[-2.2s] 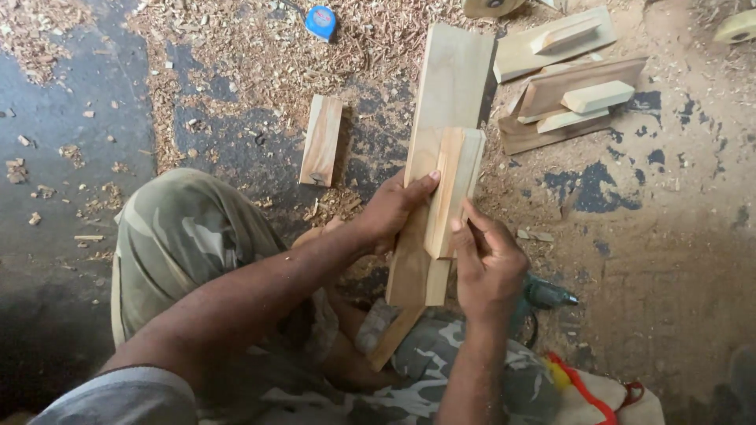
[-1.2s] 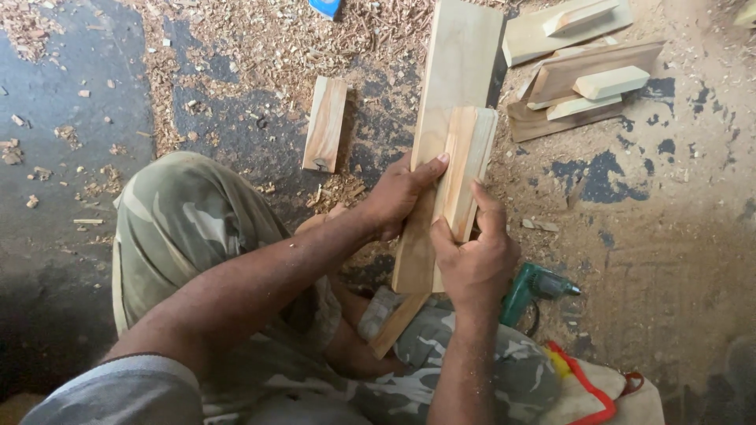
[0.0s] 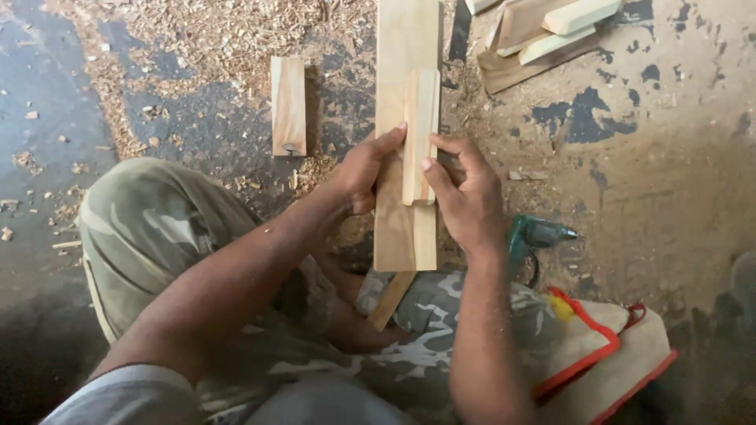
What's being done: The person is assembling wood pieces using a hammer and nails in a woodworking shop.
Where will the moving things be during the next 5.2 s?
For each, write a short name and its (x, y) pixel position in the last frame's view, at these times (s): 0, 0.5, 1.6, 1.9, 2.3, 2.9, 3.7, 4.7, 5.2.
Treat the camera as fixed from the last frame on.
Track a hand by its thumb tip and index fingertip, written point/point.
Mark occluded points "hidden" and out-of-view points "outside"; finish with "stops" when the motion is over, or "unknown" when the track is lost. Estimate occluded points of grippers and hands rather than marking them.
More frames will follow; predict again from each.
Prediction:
long flat wooden board: (404, 128) (432, 116) (449, 127) (449, 122) (421, 106) (378, 105) (439, 107) (378, 86) (400, 76)
beveled wooden handle block: (421, 137) (437, 163) (442, 170) (442, 167) (427, 139) (396, 116) (437, 158) (386, 117) (410, 120)
left hand: (402, 124)/(419, 133) (426, 161)/(426, 138) (444, 187)/(430, 137) (443, 178)/(434, 128) (434, 147)/(410, 112) (405, 115)/(378, 109) (437, 185)/(416, 115) (375, 112)/(384, 84) (419, 118)/(411, 89)
right hand: (424, 163)/(432, 140) (437, 193)/(474, 141) (437, 203)/(474, 158) (438, 201)/(486, 156) (399, 196)/(433, 174) (375, 173)/(404, 139) (425, 209)/(448, 141) (499, 146)/(509, 145) (449, 106)/(446, 104)

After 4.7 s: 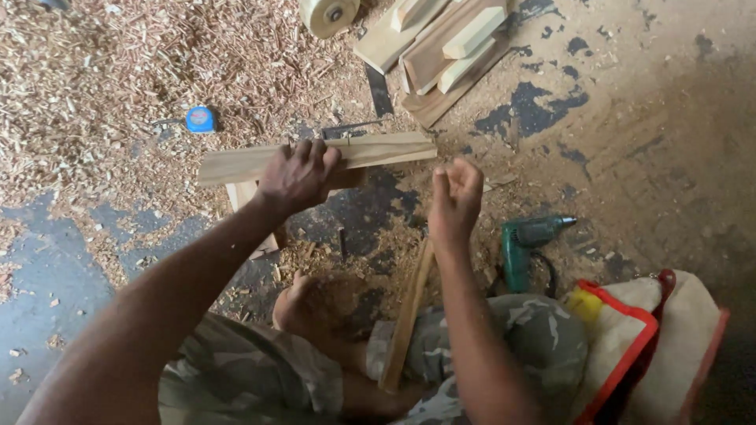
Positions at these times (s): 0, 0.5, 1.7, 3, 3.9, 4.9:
long flat wooden board: (319, 158) (337, 141) (345, 141) (347, 143) (356, 141) (338, 204)
beveled wooden handle block: (337, 181) (363, 174) hidden hidden (389, 178) (390, 219)
left hand: (325, 180)/(324, 154) (371, 169)/(353, 148) (357, 156)/(363, 153) (362, 181)/(373, 141) (348, 170)/(376, 130) (330, 222)/(371, 214)
right hand: (441, 170)/(456, 164) (391, 149)/(391, 147) (373, 181)/(391, 156) (374, 187)/(390, 162) (375, 167)/(385, 167) (391, 270)/(428, 225)

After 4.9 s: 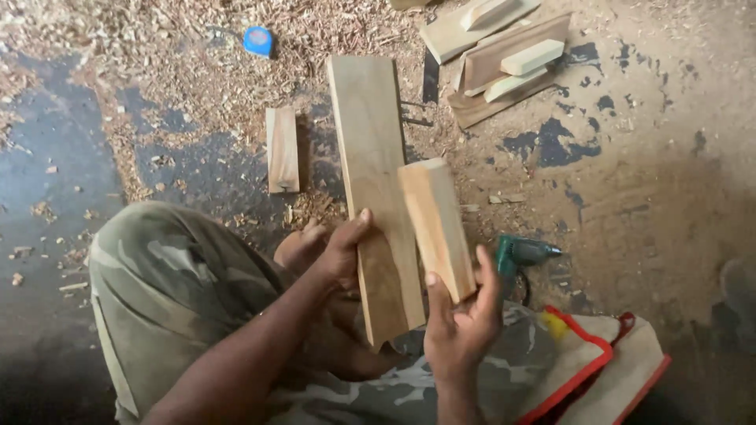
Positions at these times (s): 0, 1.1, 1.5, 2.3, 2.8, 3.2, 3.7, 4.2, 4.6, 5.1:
long flat wooden board: (378, 198) (382, 194) (390, 201) (378, 198) (377, 199) (382, 193) (384, 197) (393, 184) stops
beveled wooden handle block: (437, 230) (419, 241) (418, 237) (396, 213) (398, 216) (401, 218) (410, 217) (407, 180) (407, 181) (402, 187)
claw hammer with wooden handle: (412, 306) (412, 306) (412, 306) (412, 306) (412, 306) (412, 306) (412, 306) (412, 306) (412, 306) (437, 294)
left hand: (369, 213)/(402, 216) (384, 253)/(414, 228) (390, 250)/(418, 235) (342, 197)/(403, 196) (346, 199)/(403, 198) (350, 199)/(408, 204) (369, 197)/(400, 206) (394, 173)/(393, 180) (411, 183)/(395, 187) (407, 184)/(395, 181)
right hand: (427, 277)/(469, 246) (393, 289)/(430, 275) (391, 285)/(426, 267) (376, 272)/(407, 235) (381, 270)/(411, 238) (380, 273)/(412, 243) (409, 251)/(425, 239) (400, 205)/(415, 190) (397, 205)/(413, 191) (445, 252)/(443, 250)

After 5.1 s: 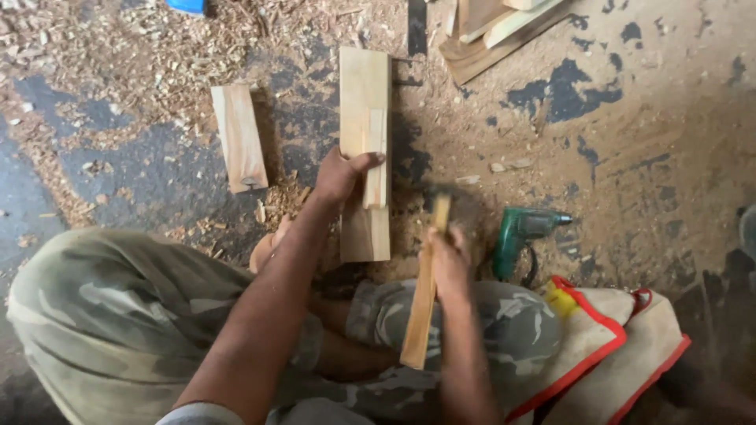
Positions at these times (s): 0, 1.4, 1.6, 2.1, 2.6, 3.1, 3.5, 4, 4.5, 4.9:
long flat wooden board: (364, 153) (363, 145) (364, 156) (380, 88) (346, 90) (350, 107) (354, 113) stops
beveled wooden handle block: (374, 158) (364, 133) (360, 143) (380, 123) hidden hidden hidden hidden hidden hidden
claw hammer with wooden handle: (426, 277) (420, 261) (407, 278) (407, 278) (407, 278) (407, 278) (407, 278) (431, 270) (442, 159) (447, 165)
left hand: (379, 157)/(367, 150) (369, 145)/(361, 131) (370, 161)/(358, 128) (360, 140)/(350, 94) (356, 115)/(363, 99) (344, 138)/(363, 114) (363, 152)/(371, 112) (366, 160)/(377, 108) (360, 158)/(367, 112) (359, 157)/(368, 110)
right hand: (433, 228)/(432, 222) (442, 218)/(453, 203) (440, 218)/(442, 197) (430, 166)/(441, 152) (399, 143)/(401, 120) (400, 146)/(395, 129) (405, 160)/(401, 142) (424, 236)/(423, 231) (440, 178)/(451, 158) (443, 184)/(458, 157)

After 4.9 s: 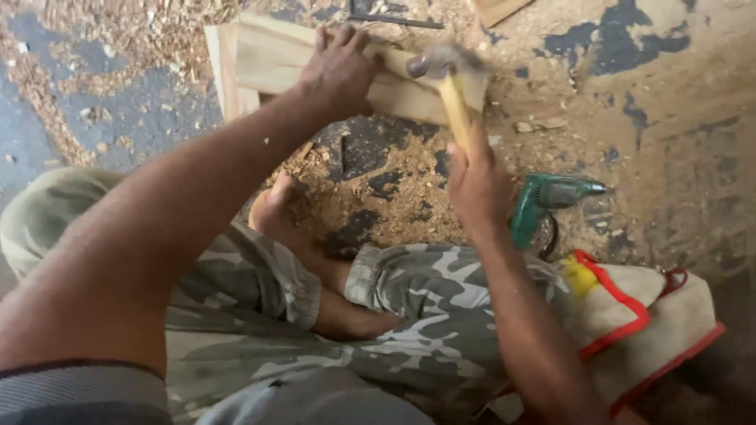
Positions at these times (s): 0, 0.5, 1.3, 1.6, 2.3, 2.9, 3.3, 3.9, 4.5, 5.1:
long flat wooden board: (360, 71) (355, 76) (337, 51) (324, 84) (317, 82) (318, 91) (289, 60) (329, 66) (335, 80) (344, 79)
beveled wooden handle block: hidden hidden (377, 84) (365, 83) (357, 99) (329, 81) (319, 15) hidden hidden hidden
claw hammer with wooden handle: (461, 124) (481, 112) (450, 280) stops
left hand: (368, 120)/(378, 66) (367, 117)/(378, 59) (329, 108)/(396, 69) (305, 119)/(387, 76) (288, 121)/(394, 84) (263, 105)/(389, 66) (293, 47)/(312, 35) (339, 106)/(334, 90) (352, 120)/(347, 117) (359, 133)/(385, 60)
right hand: (459, 148)/(476, 116) (472, 141)/(480, 118) (377, 218)/(416, 181) (353, 195)/(393, 187) (345, 197)/(384, 188) (364, 240)/(413, 208) (361, 197)/(386, 173) (444, 96)/(433, 80) (439, 82)/(426, 77) (453, 84)/(446, 75)

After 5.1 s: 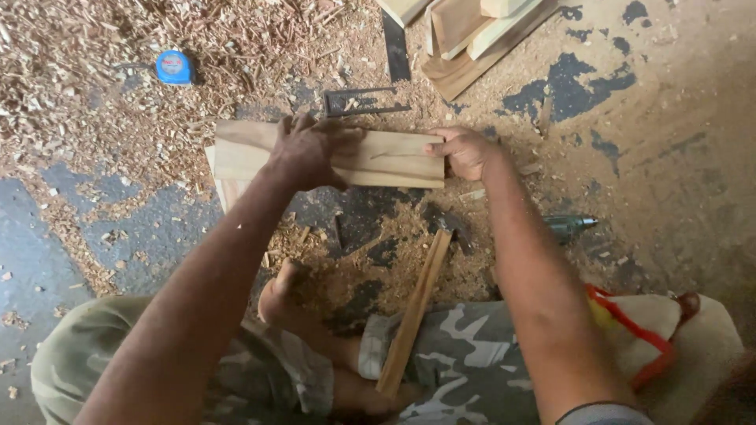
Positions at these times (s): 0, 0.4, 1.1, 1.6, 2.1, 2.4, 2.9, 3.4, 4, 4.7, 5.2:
long flat wooden board: (330, 155) (331, 157) (322, 160) (325, 156) (322, 148) (329, 138) (330, 149) (316, 169) (322, 176) (329, 182) (331, 186)
beveled wooden handle block: hidden hidden hidden hidden hidden (349, 159) (340, 176) hidden hidden hidden hidden
claw hammer with wooden handle: (416, 307) (418, 306) (402, 208) (410, 201) (451, 256) (428, 309) (427, 310) (440, 264) (419, 203) (519, 219) (463, 207)
left hand: (347, 200)/(363, 135) (351, 197)/(367, 138) (346, 202)/(361, 140) (343, 200)/(360, 139) (343, 192)/(357, 129) (334, 176)/(342, 118) (305, 205)/(360, 167) (339, 206)/(323, 123) (336, 208)/(333, 134) (341, 226)/(335, 144) (341, 222)/(339, 145)
right hand: (428, 147)/(423, 138) (413, 278)/(431, 282) (429, 216)/(445, 202) (425, 222)/(441, 211) (434, 243)/(445, 236) (412, 271)/(412, 275) (413, 269)/(413, 274) (430, 235)/(429, 239) (420, 204)/(434, 196) (451, 213)/(467, 201) (441, 224)/(454, 210)

